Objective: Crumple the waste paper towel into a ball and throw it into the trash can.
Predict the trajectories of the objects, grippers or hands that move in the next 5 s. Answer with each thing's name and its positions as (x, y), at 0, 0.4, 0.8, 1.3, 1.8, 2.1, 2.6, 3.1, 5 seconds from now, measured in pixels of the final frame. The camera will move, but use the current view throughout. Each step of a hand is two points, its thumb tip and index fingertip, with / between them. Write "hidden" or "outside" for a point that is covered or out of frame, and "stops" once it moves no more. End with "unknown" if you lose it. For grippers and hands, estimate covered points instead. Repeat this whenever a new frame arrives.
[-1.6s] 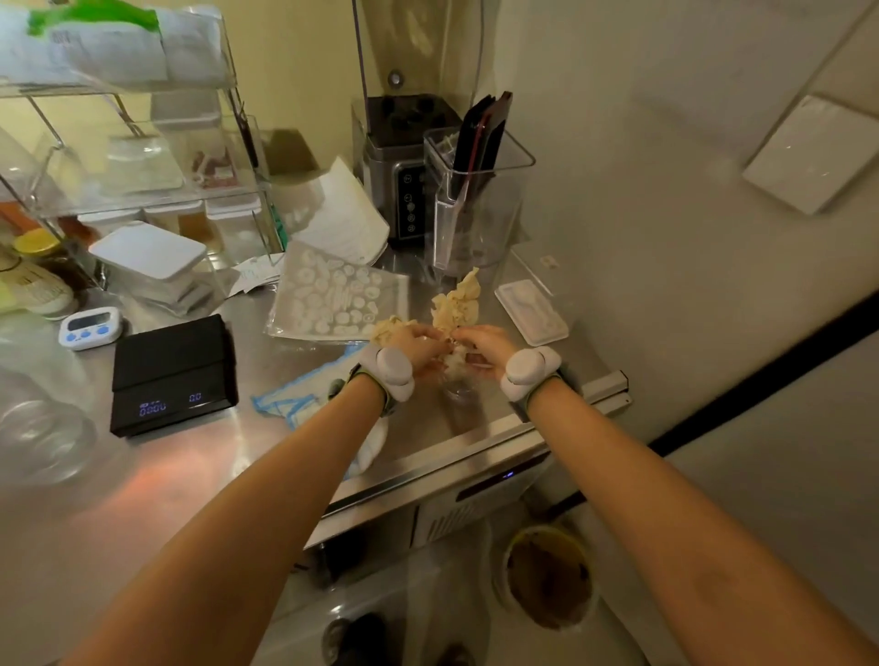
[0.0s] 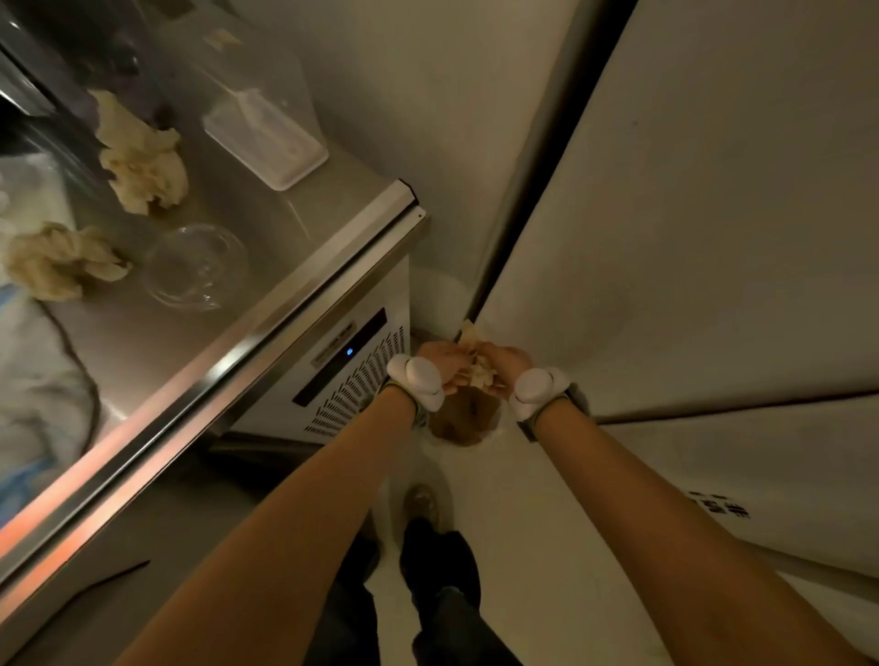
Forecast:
crumpled paper towel: (477, 363) (485, 394) (480, 401) hidden hidden hidden hidden hidden hidden
crumpled paper towel: (62, 261) (62, 261) (62, 261) (62, 261) (62, 261) (62, 261) (96, 260) (104, 246) (473, 393)
left hand: (471, 359)/(472, 362) (481, 386)/(482, 385) unknown
right hand: (476, 345)/(475, 355) (486, 375)/(488, 384) (500, 375)/(492, 381) (475, 294)/(473, 298) (357, 183)/(352, 188) (210, 186)/(197, 194) (51, 232)/(91, 222) (53, 246)/(33, 245) (484, 384)/(485, 382)

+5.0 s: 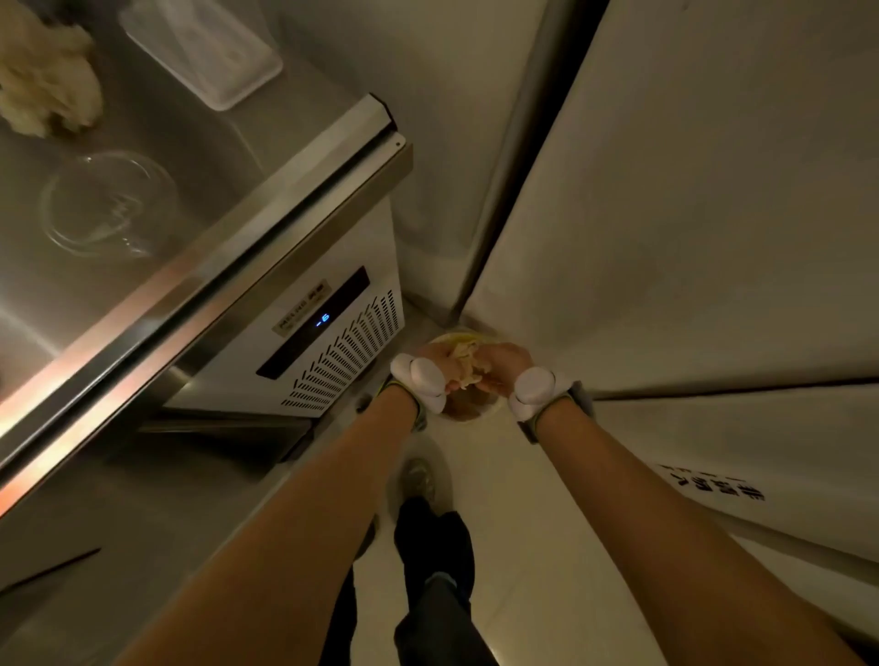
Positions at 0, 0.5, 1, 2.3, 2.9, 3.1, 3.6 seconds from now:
crumpled paper towel: (44, 71) (44, 71) (44, 71) (44, 71) (39, 57) (33, 48) outside

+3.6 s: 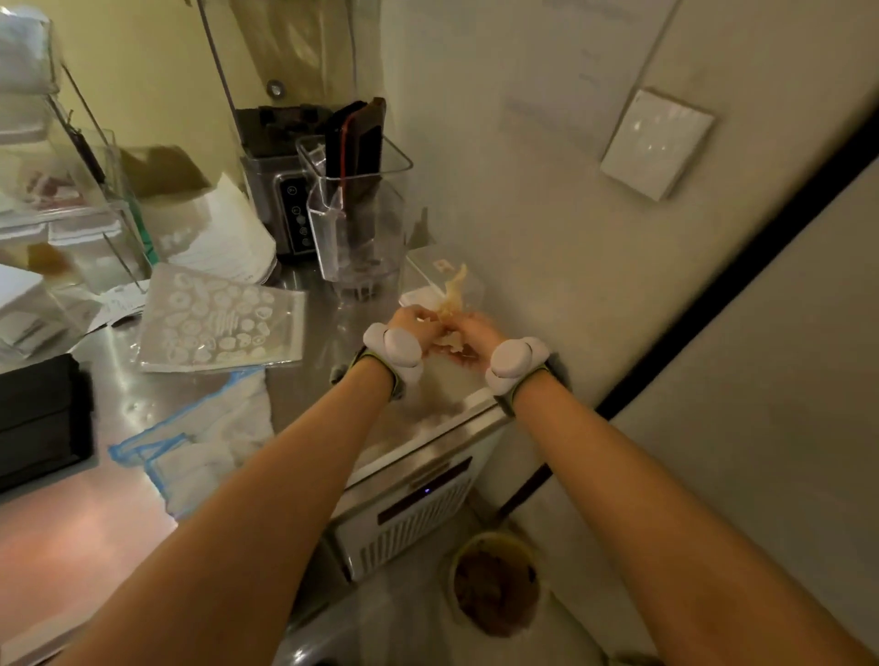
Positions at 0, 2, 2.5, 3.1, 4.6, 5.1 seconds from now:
crumpled paper towel: (450, 308) (534, 564) hidden hidden hidden hidden
clear round plastic lid: (370, 387) (370, 387) (370, 387) (370, 387) (374, 383) (439, 372)
right hand: (435, 320)/(435, 323) (537, 574)/(529, 575) (548, 533)/(536, 537) (545, 423)/(545, 427) unknown

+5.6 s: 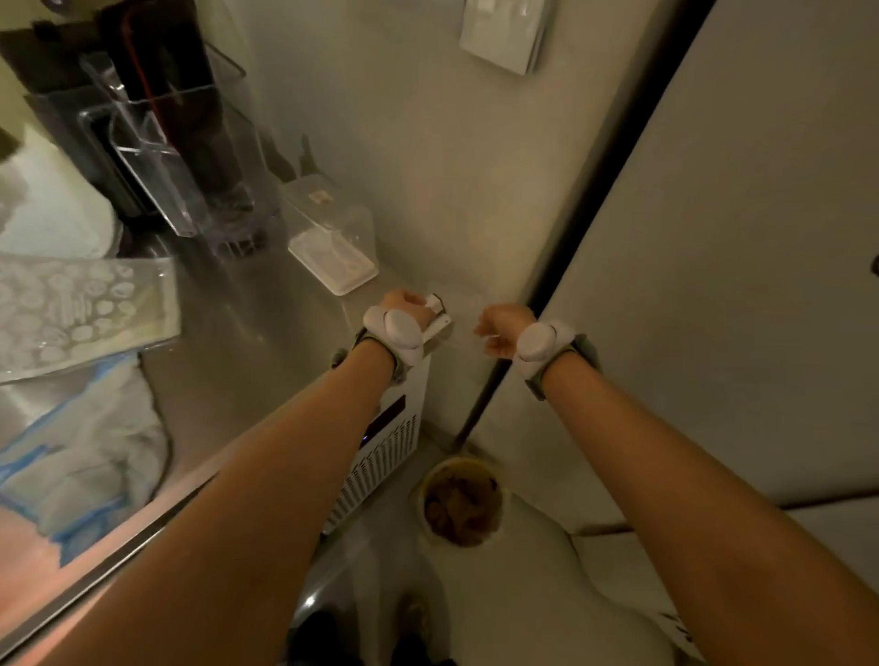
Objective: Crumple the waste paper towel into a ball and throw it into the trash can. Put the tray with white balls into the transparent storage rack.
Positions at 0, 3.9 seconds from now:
left hand: (431, 314)/(422, 306) (109, 286)/(81, 284)
right hand: (484, 321)/(480, 326) (179, 267)/(164, 278)

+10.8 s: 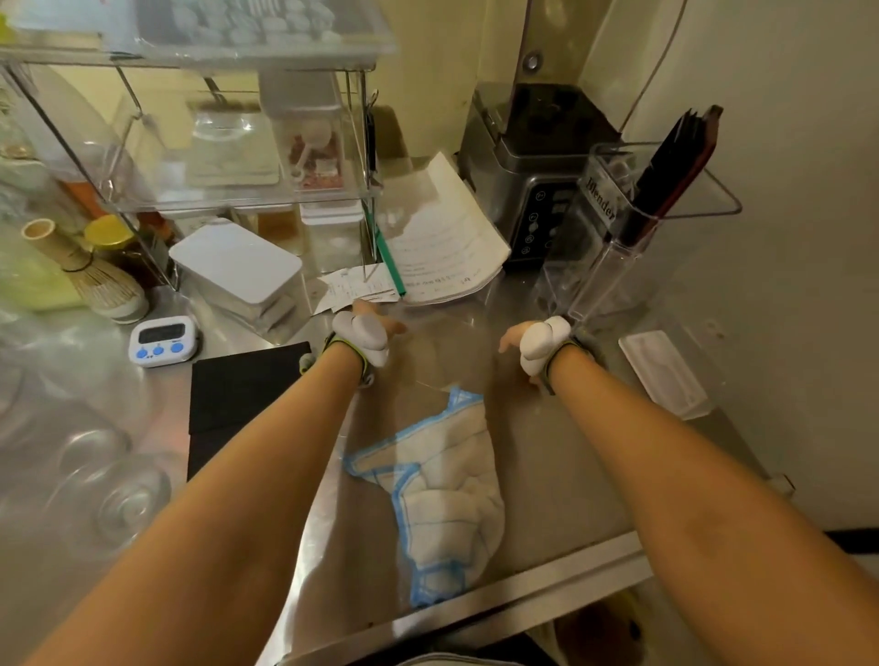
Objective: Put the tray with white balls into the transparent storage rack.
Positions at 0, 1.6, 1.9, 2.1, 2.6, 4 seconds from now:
clear plastic sheet: (446, 350) (460, 315) (478, 350) (472, 351) (463, 325) (296, 6)
left hand: (406, 321)/(390, 314) (427, 278)/(445, 280) (458, 326)/(458, 319) (443, 341)/(447, 331) (429, 304)/(434, 297) (227, 0)/outside
right hand: (511, 346)/(511, 341) (504, 309)/(501, 313) (521, 351)/(524, 355) (506, 355)/(508, 360) (497, 325)/(496, 331) (349, 9)/outside

